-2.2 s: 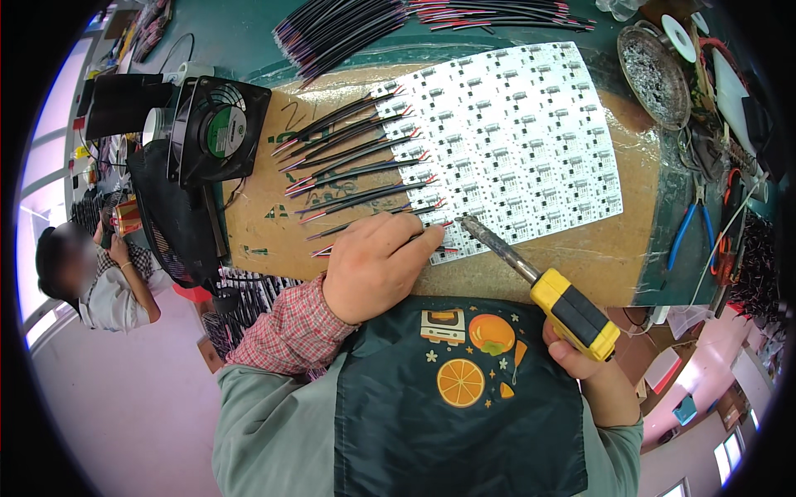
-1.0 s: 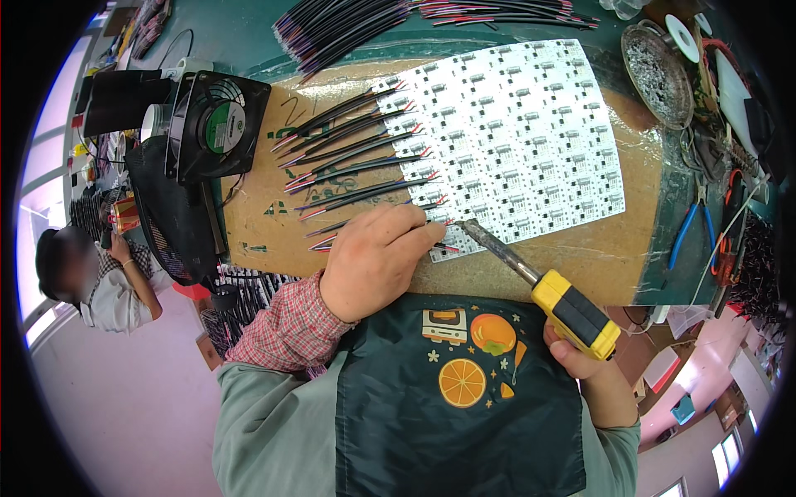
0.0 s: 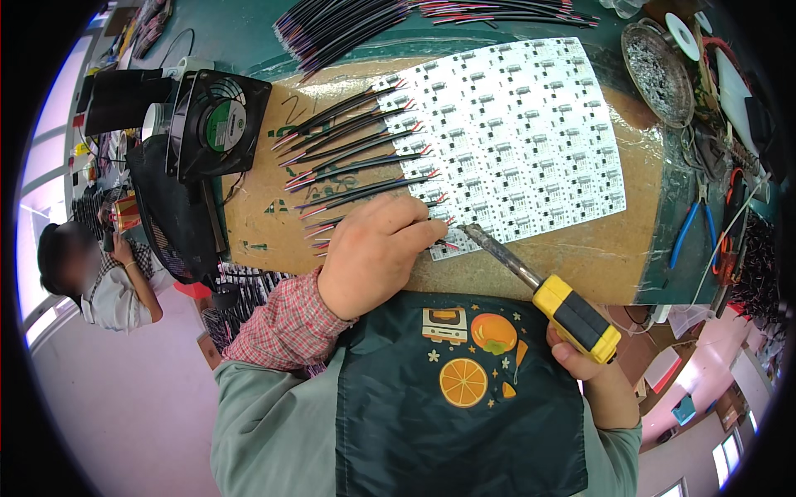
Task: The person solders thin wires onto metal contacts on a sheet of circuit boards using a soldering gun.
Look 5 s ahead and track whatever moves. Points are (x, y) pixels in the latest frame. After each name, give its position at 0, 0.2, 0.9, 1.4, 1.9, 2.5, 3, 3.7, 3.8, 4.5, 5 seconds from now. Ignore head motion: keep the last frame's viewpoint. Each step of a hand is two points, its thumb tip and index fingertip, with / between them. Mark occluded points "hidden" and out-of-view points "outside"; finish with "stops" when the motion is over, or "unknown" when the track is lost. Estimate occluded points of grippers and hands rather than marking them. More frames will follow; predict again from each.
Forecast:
black wire with red tips: (438, 242) (438, 243) (412, 251) (395, 257) stops
left hand: (416, 241)/(438, 229) (416, 242)/(439, 229) (424, 260)/(446, 241) (426, 266)/(446, 248) (423, 270)/(449, 248) (427, 266)/(448, 249) (426, 262)/(449, 248) (427, 263)/(449, 248) (424, 263)/(449, 249) stops
right hand: (547, 353)/(550, 316) (547, 353)/(550, 320) (551, 353)/(559, 344) (550, 359)/(548, 326) (545, 355)/(546, 319) (550, 357)/(549, 320) (546, 357)/(546, 319) (547, 359)/(546, 320) (547, 359)/(546, 321) (554, 362)/(551, 335) (550, 362)/(552, 327)

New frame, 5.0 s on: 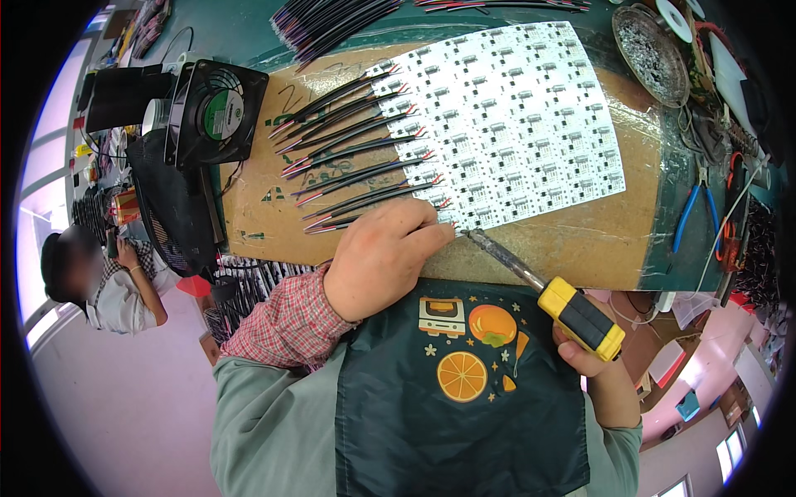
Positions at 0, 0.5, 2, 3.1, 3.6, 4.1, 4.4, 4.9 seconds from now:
yellow soldering gun: (567, 308) (589, 298) (627, 215) (638, 208) (627, 208) stops
left hand: (417, 244)/(447, 233) (417, 245)/(446, 232) outside outside outside outside outside outside
right hand: (554, 352)/(555, 315) (563, 345)/(566, 332) (606, 277)/(591, 209) (615, 272)/(597, 207) (607, 271)/(589, 208) (608, 268)/(588, 206) stops

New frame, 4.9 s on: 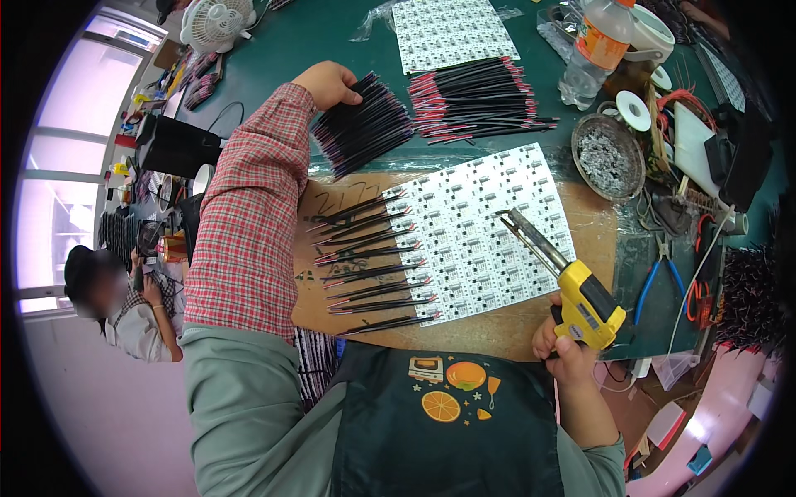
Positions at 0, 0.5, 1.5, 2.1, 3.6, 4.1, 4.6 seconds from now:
yellow soldering gun: (580, 291) (578, 290) (560, 277) (546, 180) (509, 235) stops
handful of black wires with purple tips: (352, 88) (362, 83) (376, 182) (387, 188) (394, 187) (391, 189) hidden
left hand: (357, 102)/(354, 93) (363, 89)/(357, 87) (393, 189)/(385, 174) (402, 192)/(396, 184) stops
right hand: (560, 340)/(552, 295) (558, 341)/(551, 293) (540, 333)/(545, 286) (526, 260)/(527, 208) (492, 286)/(496, 253) stops

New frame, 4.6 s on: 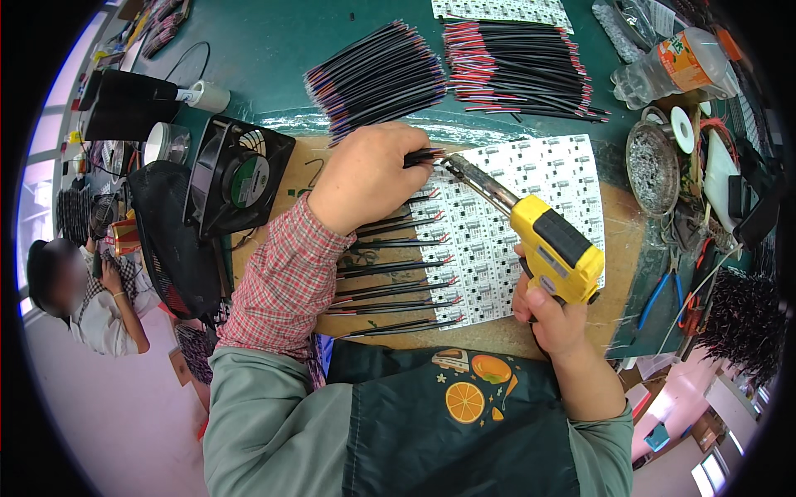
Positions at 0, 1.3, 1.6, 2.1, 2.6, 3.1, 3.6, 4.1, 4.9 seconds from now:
yellow soldering gun: (544, 232) (541, 261) (539, 259) (544, 258) (549, 268) (541, 268) (537, 268) (549, 267) (541, 286)
handful of black wires with purple tips: hidden (419, 178) (418, 179) (420, 178) (420, 178) (416, 178) (417, 178) (414, 168) (418, 207)
right hand: (526, 291)/(522, 253) (513, 325)/(517, 290) (516, 322)/(518, 278) (517, 321)/(519, 276) (516, 331)/(522, 274) (515, 330)/(518, 283) (511, 329)/(512, 303) (518, 329)/(523, 272) (514, 340)/(515, 318)

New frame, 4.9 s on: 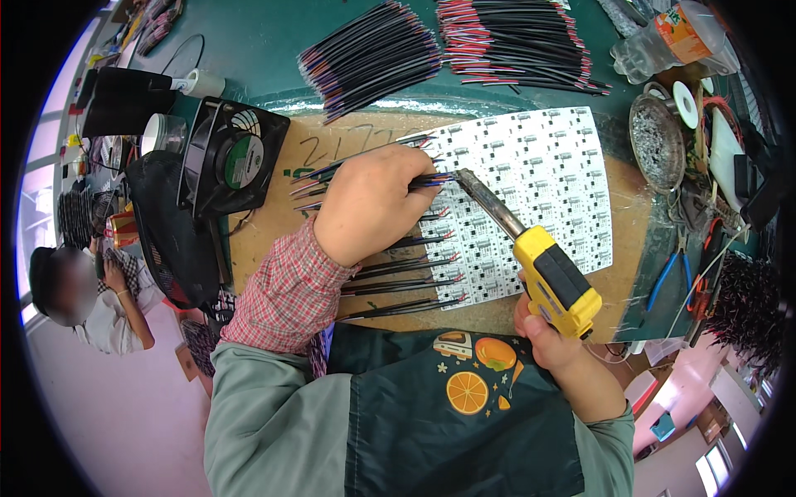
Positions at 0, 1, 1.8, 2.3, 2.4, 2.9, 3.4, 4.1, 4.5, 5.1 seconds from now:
yellow soldering gun: (546, 263) (551, 271) (555, 269) (563, 271) (565, 274) (550, 285) (549, 286) (561, 292) stops
handful of black wires with purple tips: (417, 183) (416, 183) (420, 185) (398, 174) (385, 203) (425, 206) (425, 206) (430, 203) stops
left hand: (432, 185)/(425, 177) (432, 185)/(424, 174) (433, 189)/(429, 175) (419, 173)/(429, 150) (412, 183)/(427, 144) (440, 210)/(429, 200) (441, 211)/(427, 201) (442, 209)/(431, 198) (441, 211)/(436, 196) (443, 212)/(437, 195)
right hand: (520, 321)/(520, 297) (520, 330)/(526, 319) (521, 331)/(525, 277) (529, 333)/(531, 272) (532, 337)/(532, 275) (521, 340)/(523, 325) (520, 343)/(521, 313) (530, 346)/(531, 343) (530, 353)/(529, 304) (529, 353)/(530, 307)

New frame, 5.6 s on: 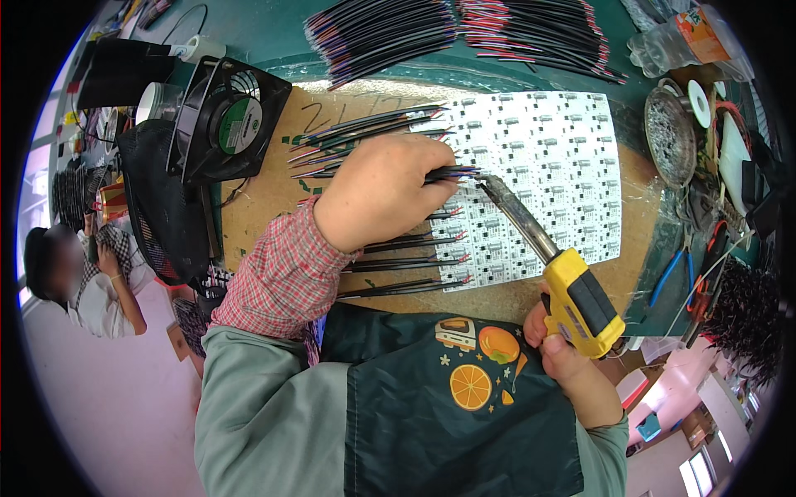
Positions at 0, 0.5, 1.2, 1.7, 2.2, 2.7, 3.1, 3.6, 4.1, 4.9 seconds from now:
yellow soldering gun: (573, 286) (576, 289) (556, 293) (558, 292) (561, 298) (560, 296) (577, 306) (570, 312) (560, 311) (566, 314)
handful of black wires with purple tips: (437, 174) (413, 152) (431, 211) (431, 209) (430, 205) (429, 207) (430, 201) (432, 237) (432, 228) (432, 226)
left hand: (451, 187)/(442, 172) (422, 153)/(442, 127) (441, 212)/(442, 201) (441, 211)/(439, 201) (446, 211)/(444, 199) (445, 212)/(445, 200) (446, 217)/(447, 197) (446, 239)/(458, 221) (450, 233)/(445, 222) (447, 230)/(443, 220)
right hand: (538, 338)/(539, 332) (542, 340)/(543, 332) (526, 344)/(529, 327) (526, 344)/(531, 315) (530, 353)/(534, 298) (530, 346)/(532, 332) (542, 365)/(541, 333) (541, 361)/(543, 342) (530, 356)/(536, 346) (537, 359)/(541, 350)

